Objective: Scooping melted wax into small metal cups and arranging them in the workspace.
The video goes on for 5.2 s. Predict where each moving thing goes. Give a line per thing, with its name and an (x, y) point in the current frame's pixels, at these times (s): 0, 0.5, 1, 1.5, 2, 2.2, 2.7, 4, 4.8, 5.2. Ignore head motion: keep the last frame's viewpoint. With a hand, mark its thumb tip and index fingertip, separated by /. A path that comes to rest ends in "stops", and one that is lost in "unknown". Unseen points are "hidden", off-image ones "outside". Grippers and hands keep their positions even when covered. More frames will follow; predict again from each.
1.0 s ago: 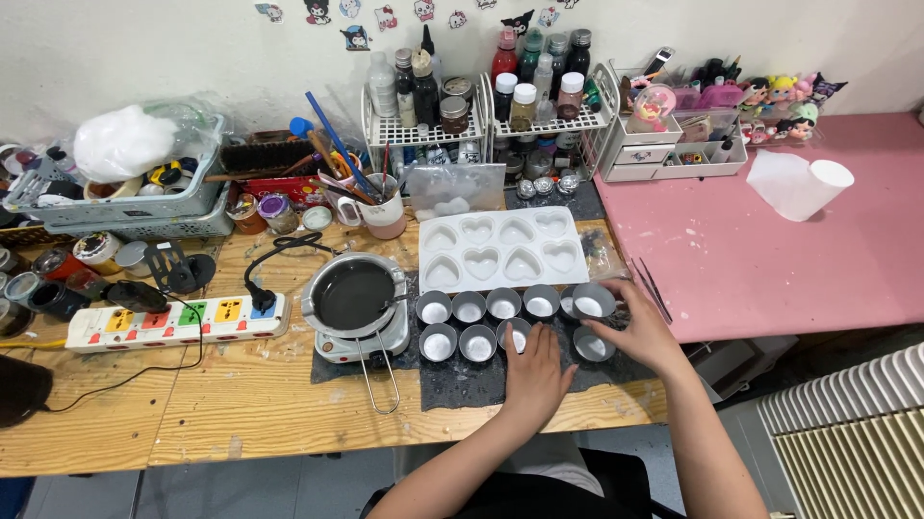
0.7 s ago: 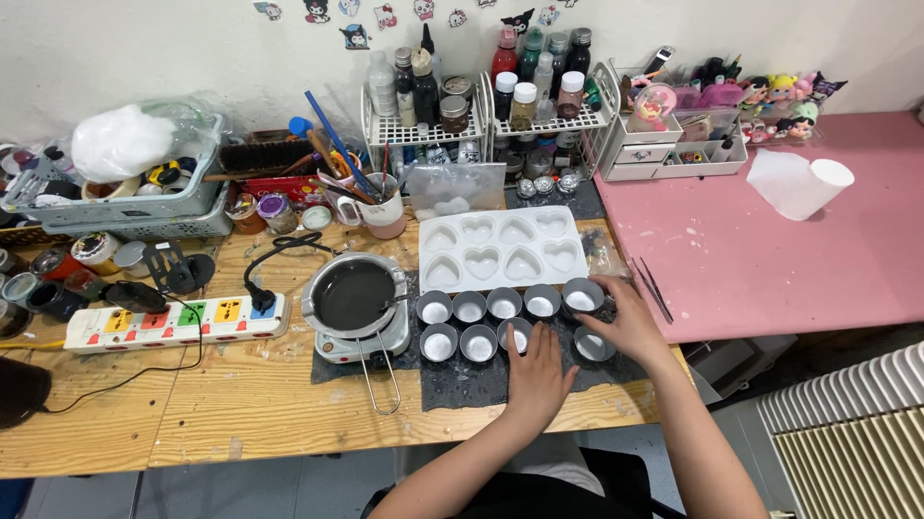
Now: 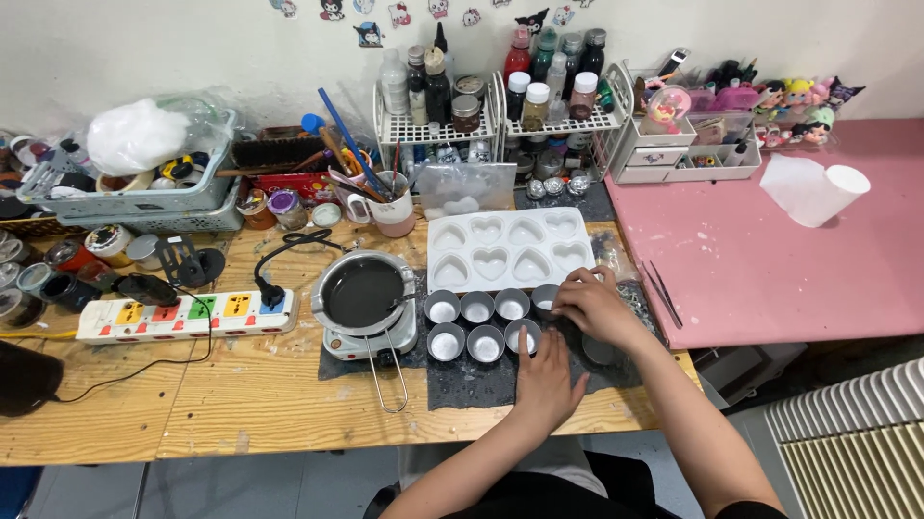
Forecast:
small metal cup: (547, 300) (544, 299) (550, 298) (559, 283) (557, 274) (544, 299) stops
left hand: (585, 375)/(556, 332) (587, 370)/(556, 331) (587, 379)/(556, 333) (586, 376)/(556, 334) (588, 378)/(560, 336) (590, 386)/(562, 344) (587, 379)/(572, 338) (531, 394)/(517, 362) (530, 399)/(517, 366) (527, 401)/(517, 366)
right hand: (560, 311)/(560, 311) (548, 323)/(549, 314) (556, 303)/(558, 299) (561, 282)/(566, 279) (559, 285)/(560, 281) (550, 320)/(552, 313) (579, 328)/(583, 276) (522, 357)/(525, 351) (521, 353)/(522, 350) (526, 343)/(527, 342)

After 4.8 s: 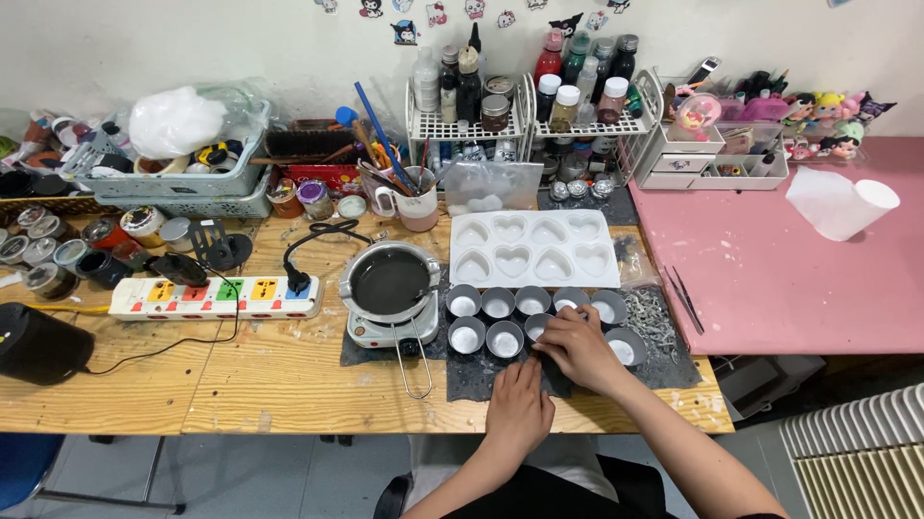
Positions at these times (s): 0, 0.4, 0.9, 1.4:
small metal cup: (540, 330) (543, 329) (553, 299) (542, 341)
right hand: (541, 350)/(542, 347) (546, 341)/(547, 339) (570, 311)/(565, 305) (537, 351)/(540, 339)

